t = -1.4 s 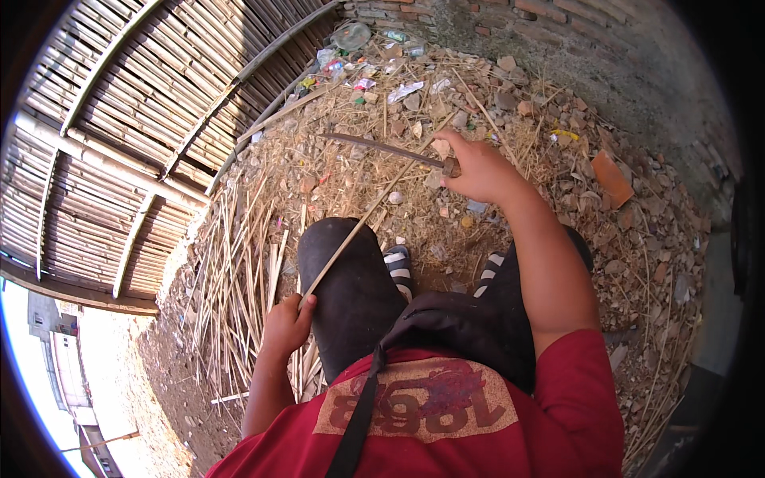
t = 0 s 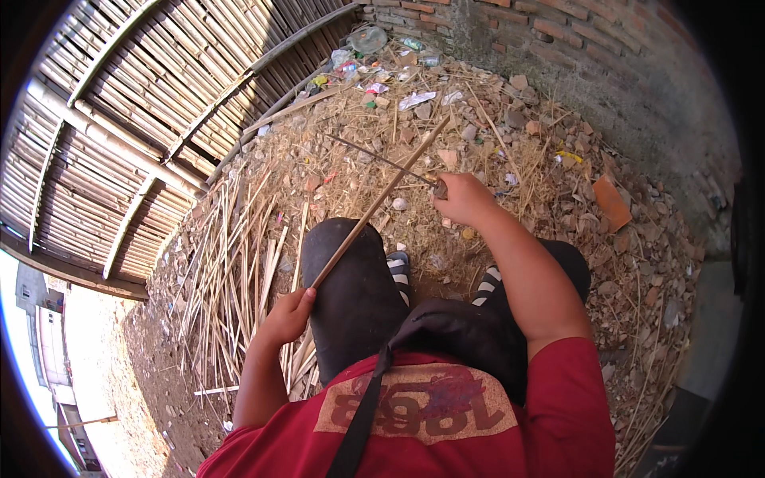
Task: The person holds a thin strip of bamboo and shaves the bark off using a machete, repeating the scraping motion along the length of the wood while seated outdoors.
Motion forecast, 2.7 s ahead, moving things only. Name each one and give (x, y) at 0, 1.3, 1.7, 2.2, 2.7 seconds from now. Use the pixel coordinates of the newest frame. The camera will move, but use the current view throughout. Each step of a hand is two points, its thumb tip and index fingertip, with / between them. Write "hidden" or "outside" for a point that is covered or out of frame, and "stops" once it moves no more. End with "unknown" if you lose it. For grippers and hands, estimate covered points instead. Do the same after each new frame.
machete: (390, 163) (403, 161) (411, 160) (405, 162) (397, 165)
right hand: (434, 200)/(444, 189) (450, 207)/(450, 197) stops

